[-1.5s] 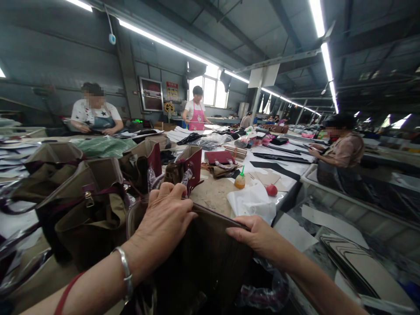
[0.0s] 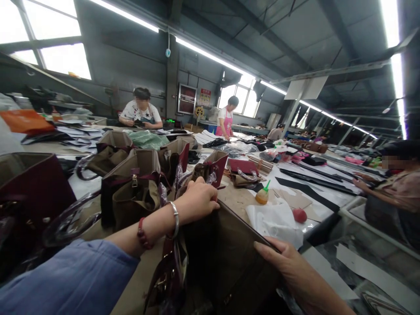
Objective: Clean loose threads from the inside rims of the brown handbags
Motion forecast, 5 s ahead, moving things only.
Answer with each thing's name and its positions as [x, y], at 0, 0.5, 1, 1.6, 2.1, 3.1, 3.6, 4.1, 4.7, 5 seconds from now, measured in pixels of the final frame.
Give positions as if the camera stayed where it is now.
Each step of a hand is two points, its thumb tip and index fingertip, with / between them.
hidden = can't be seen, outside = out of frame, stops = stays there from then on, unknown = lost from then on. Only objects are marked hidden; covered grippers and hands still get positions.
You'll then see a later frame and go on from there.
left hand: [219, 206]/[214, 206] [220, 204]/[215, 206] [222, 203]/[216, 205] [221, 202]/[215, 206] [220, 202]/[216, 205] [216, 202]/[210, 204] [211, 198]/[207, 202] [211, 195]/[207, 199] [212, 198]/[207, 202] [211, 195]/[207, 199]
right hand: [256, 245]/[243, 242] [256, 244]/[243, 242] [258, 244]/[244, 243] [250, 235]/[247, 248] [240, 232]/[244, 245] [221, 212]/[223, 221] [222, 212]/[220, 219] [221, 211]/[220, 220] [223, 210]/[221, 216] [222, 211]/[222, 220]

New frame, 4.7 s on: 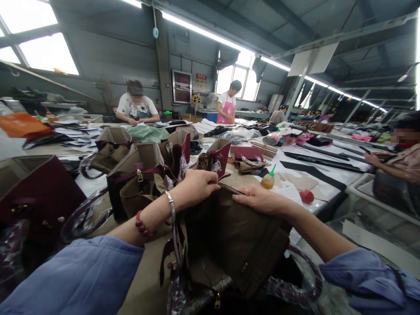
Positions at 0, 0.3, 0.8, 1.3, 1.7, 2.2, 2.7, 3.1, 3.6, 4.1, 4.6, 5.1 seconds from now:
brown handbag with maroon trim: [231, 245] [232, 246] [234, 236] [237, 233] [229, 240] [231, 238] [234, 232] [233, 236] [227, 257] [195, 264] [192, 259] [202, 263]
left hand: [220, 187]/[216, 191] [219, 184]/[214, 188] [219, 183]/[215, 188] [219, 185]/[214, 188] [209, 188]/[204, 190] [210, 183]/[206, 188] [211, 180]/[208, 185] [212, 181]/[209, 184] [186, 268]/[176, 206] [151, 239]/[155, 250] [134, 232]/[140, 247] [129, 252]/[143, 229]
right hand: [232, 198]/[230, 204] [231, 199]/[232, 207] [230, 198]/[231, 208] [222, 193]/[229, 202] [222, 195]/[226, 203] [222, 193]/[219, 198] [218, 191]/[223, 200] [218, 189]/[221, 199] [223, 194]/[222, 202] [197, 206]/[188, 203] [197, 212]/[196, 212] [218, 230]/[219, 233]

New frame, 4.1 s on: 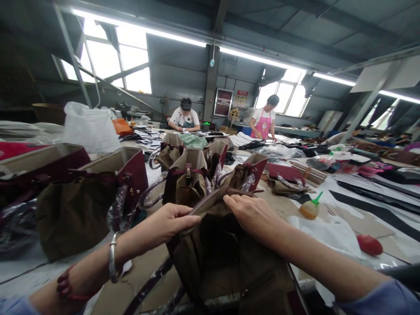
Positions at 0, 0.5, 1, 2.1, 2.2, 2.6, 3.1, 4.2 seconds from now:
brown handbag with maroon trim: [230, 254] [227, 250] [236, 256] [240, 237] [242, 236] [248, 237] [244, 234] [240, 235]
left hand: [204, 219]/[201, 230] [193, 210]/[191, 225] [186, 225]/[192, 213] [207, 197]/[211, 198] [207, 197]/[210, 197] [211, 197]/[213, 196] [212, 200]/[213, 203] [213, 197]/[215, 196]
right hand: [235, 208]/[226, 204] [232, 214]/[231, 214] [252, 234]/[253, 237] [232, 206]/[232, 209] [232, 207]/[237, 213] [235, 200]/[243, 209] [237, 194]/[241, 202] [236, 191]/[241, 200]

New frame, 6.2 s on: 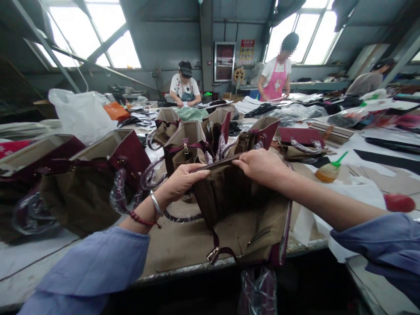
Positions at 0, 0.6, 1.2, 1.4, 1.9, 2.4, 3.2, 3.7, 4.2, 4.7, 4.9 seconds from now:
brown handbag with maroon trim: [243, 213] [246, 216] [243, 213] [242, 213] [245, 215] [241, 213] [240, 212] [240, 212] [246, 211] [257, 220] [248, 220]
left hand: [211, 173]/[214, 171] [211, 173]/[214, 171] [213, 174]/[216, 170] [213, 174]/[217, 171] [213, 174]/[216, 169] [214, 173]/[217, 168] [213, 173]/[217, 168] [215, 170]/[217, 170] [244, 170]/[245, 171] [246, 170]/[248, 174] [245, 175]/[247, 180]
right hand: [235, 162]/[243, 167] [237, 165]/[244, 171] [237, 161]/[242, 166] [237, 161]/[240, 165] [241, 160]/[248, 161] [245, 158]/[242, 149] [243, 158]/[240, 160] [243, 158]/[242, 160] [248, 160]/[246, 162] [268, 167]/[264, 159] [261, 164]/[258, 162]

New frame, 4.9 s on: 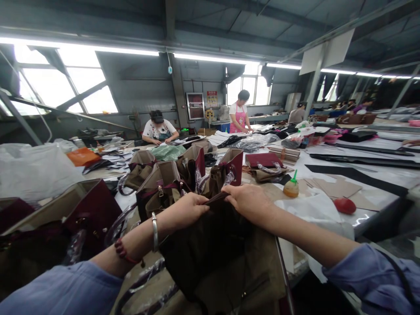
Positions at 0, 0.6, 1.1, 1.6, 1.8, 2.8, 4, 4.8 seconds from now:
brown handbag with maroon trim: [224, 261] [219, 252] [226, 248] [238, 260] [239, 256] [236, 248] [245, 258] [242, 252]
left hand: [214, 211]/[218, 215] [213, 210]/[221, 204] [224, 200]/[226, 200] [222, 199]/[229, 194] [222, 200]/[229, 198] [226, 195]/[229, 200] [224, 199]/[228, 203] [222, 198]/[225, 201]
right hand: [228, 197]/[226, 195] [223, 194]/[224, 194] [225, 191]/[224, 193] [241, 201]/[245, 202] [239, 196]/[244, 199] [238, 192]/[242, 194] [250, 208]/[248, 205] [248, 212]/[250, 208]

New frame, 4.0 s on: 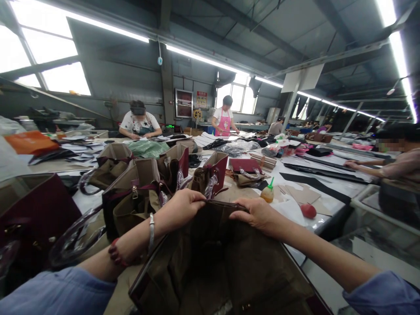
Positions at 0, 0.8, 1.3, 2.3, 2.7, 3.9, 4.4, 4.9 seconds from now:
brown handbag with maroon trim: [223, 265] [220, 259] [214, 250] [222, 261] [225, 260] [228, 249] [220, 247] [221, 253]
right hand: [231, 213]/[229, 210] [229, 217]/[231, 212] [230, 210]/[233, 204] [236, 209]/[235, 210] [236, 209]/[231, 204] [220, 209]/[219, 212] [230, 216]/[229, 194] [235, 207]/[232, 210]

